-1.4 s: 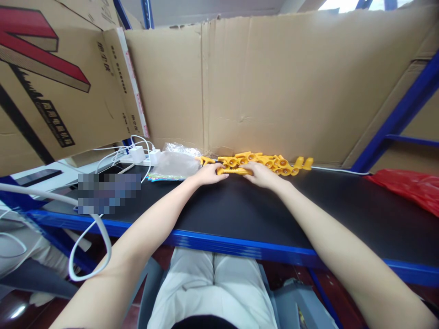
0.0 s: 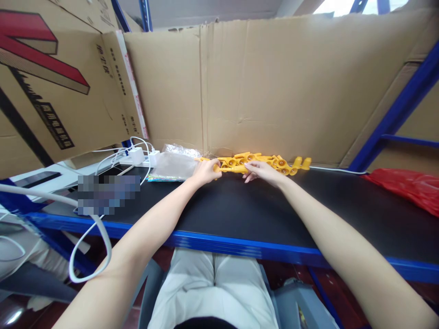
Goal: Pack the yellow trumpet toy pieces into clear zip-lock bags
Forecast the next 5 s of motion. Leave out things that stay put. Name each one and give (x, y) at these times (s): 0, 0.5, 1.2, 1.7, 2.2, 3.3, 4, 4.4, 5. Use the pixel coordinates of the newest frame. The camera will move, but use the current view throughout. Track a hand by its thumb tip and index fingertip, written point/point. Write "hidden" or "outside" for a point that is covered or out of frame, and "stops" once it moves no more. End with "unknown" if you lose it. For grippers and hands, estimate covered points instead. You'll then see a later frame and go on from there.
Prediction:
yellow T-handle corkscrew: (223, 169) (223, 169) (223, 169) (222, 169) (223, 170) (223, 169) (223, 170) (236, 151) (261, 149)
yellow trumpet-shaped sleeve: (240, 168) (240, 168) (239, 168) (238, 168) (241, 170) (240, 169) (240, 170) (256, 152) (272, 154)
left hand: (219, 173)/(219, 167) (219, 173)/(219, 167) (221, 173)/(220, 167) (221, 173)/(220, 167) (221, 174)/(220, 167) (222, 173)/(220, 167) (221, 173)/(220, 168) (224, 166)/(219, 154) (211, 175)/(209, 175)
right hand: (243, 165)/(243, 170) (244, 167)/(246, 172) (243, 166)/(244, 172) (242, 168)/(242, 170) (243, 163)/(245, 179) (243, 165)/(245, 175) (243, 164)/(244, 174) (261, 146)/(258, 152) (268, 158)/(272, 150)

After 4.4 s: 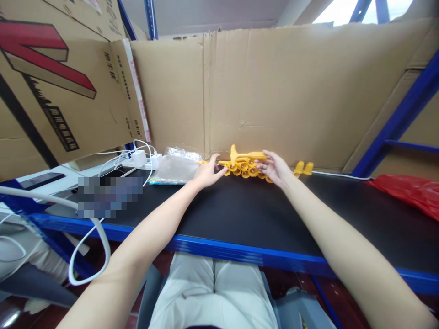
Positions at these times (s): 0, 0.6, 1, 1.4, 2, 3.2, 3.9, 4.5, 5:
yellow T-handle corkscrew: (237, 155) (262, 154) (259, 158) hidden hidden hidden hidden hidden hidden
yellow trumpet-shaped sleeve: (257, 156) (274, 158) (268, 162) hidden hidden hidden hidden hidden hidden
left hand: (225, 170)/(221, 157) (212, 179)/(211, 179) (207, 178)/(209, 180) (201, 177)/(203, 171) (204, 179)/(210, 175) (208, 173)/(211, 173) (223, 176)/(225, 176) (213, 171)/(217, 169) (211, 177)/(214, 175)
right hand: (263, 151)/(260, 156) (270, 162)/(274, 154) (266, 165)/(269, 155) (265, 164)/(270, 152) (266, 161)/(270, 151) (265, 163)/(267, 155) (266, 162)/(268, 154) (285, 156)/(289, 148) (313, 177)/(314, 171)

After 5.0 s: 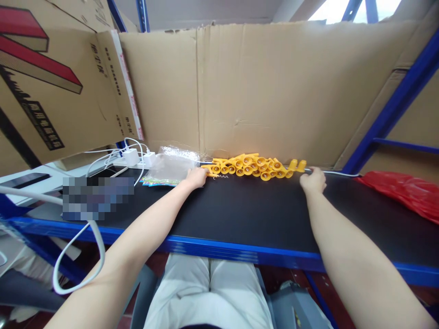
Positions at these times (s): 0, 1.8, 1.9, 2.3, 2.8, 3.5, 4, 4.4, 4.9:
yellow T-handle corkscrew: (206, 168) (211, 157) (213, 158) (214, 166) (215, 171) (221, 172) stops
yellow trumpet-shaped sleeve: (293, 165) hidden (296, 142) (252, 157) (248, 171) (241, 173) stops
left hand: (205, 176)/(209, 174) (211, 163)/(209, 162) (212, 164)/(209, 162) (213, 171)/(213, 165) (214, 176)/(214, 169) (220, 176)/(222, 172) (218, 175)/(220, 171) stops

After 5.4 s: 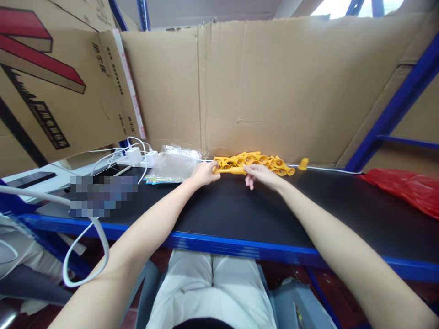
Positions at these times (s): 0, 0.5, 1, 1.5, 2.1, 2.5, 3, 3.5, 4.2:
yellow T-handle corkscrew: (221, 170) (221, 170) (221, 170) (223, 170) (220, 170) (220, 171) (220, 171) (221, 170) (229, 141)
yellow trumpet-shaped sleeve: (238, 170) (240, 170) (239, 171) (240, 171) (236, 170) (237, 170) (237, 170) (236, 170) (244, 146)
right hand: (242, 167)/(245, 174) (245, 160)/(246, 178) (241, 177)/(242, 172) (243, 163)/(246, 178) (240, 176)/(240, 166) (242, 174)/(241, 168) (242, 173)/(241, 168) (241, 170)/(240, 169) (244, 150)/(243, 141)

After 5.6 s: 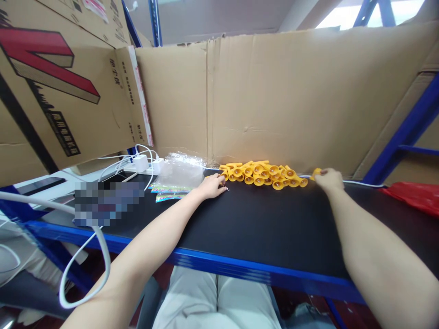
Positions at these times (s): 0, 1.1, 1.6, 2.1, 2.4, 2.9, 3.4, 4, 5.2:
yellow T-handle corkscrew: (224, 177) (218, 180) (224, 186) (224, 189) (225, 189) (226, 189) (227, 182) stops
yellow trumpet-shaped sleeve: hidden hidden hidden (307, 159) (257, 185) (253, 187) (247, 186) (248, 186) (247, 182)
left hand: (226, 189)/(225, 185) (208, 186)/(219, 179) (221, 188)/(224, 187) (224, 191)/(220, 186) (222, 192)/(219, 191) (226, 192)/(223, 189) (223, 188)/(224, 181) (225, 188)/(225, 182) (230, 188)/(224, 180)

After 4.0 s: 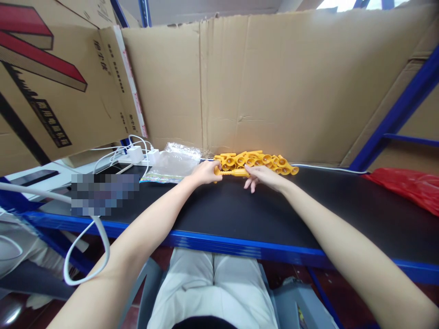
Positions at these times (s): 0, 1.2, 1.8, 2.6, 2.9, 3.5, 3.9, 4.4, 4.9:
yellow T-handle corkscrew: (223, 173) (222, 171) (223, 172) (228, 159) (234, 134) hidden hidden hidden hidden
yellow trumpet-shaped sleeve: (241, 173) (240, 170) (238, 171) (247, 155) (249, 139) hidden hidden hidden hidden
pile of yellow trumpet-shaped pieces: (257, 162) (257, 162) (257, 162) (257, 162) (257, 162) (257, 162) (257, 162) (256, 164) (272, 165)
left hand: (220, 177)/(220, 171) (225, 177)/(219, 169) (224, 177)/(219, 170) (220, 162)/(218, 155) (211, 165)/(211, 162) (212, 170)/(212, 171) (210, 171)/(210, 172) (199, 176)/(196, 170) (196, 173)/(197, 169)
right hand: (244, 167)/(245, 178) (243, 176)/(243, 168) (242, 176)/(243, 173) (251, 154)/(255, 153) (243, 143)/(249, 134) (238, 159)/(234, 155) (224, 162)/(217, 156) (207, 169)/(209, 168) (224, 169)/(226, 169)

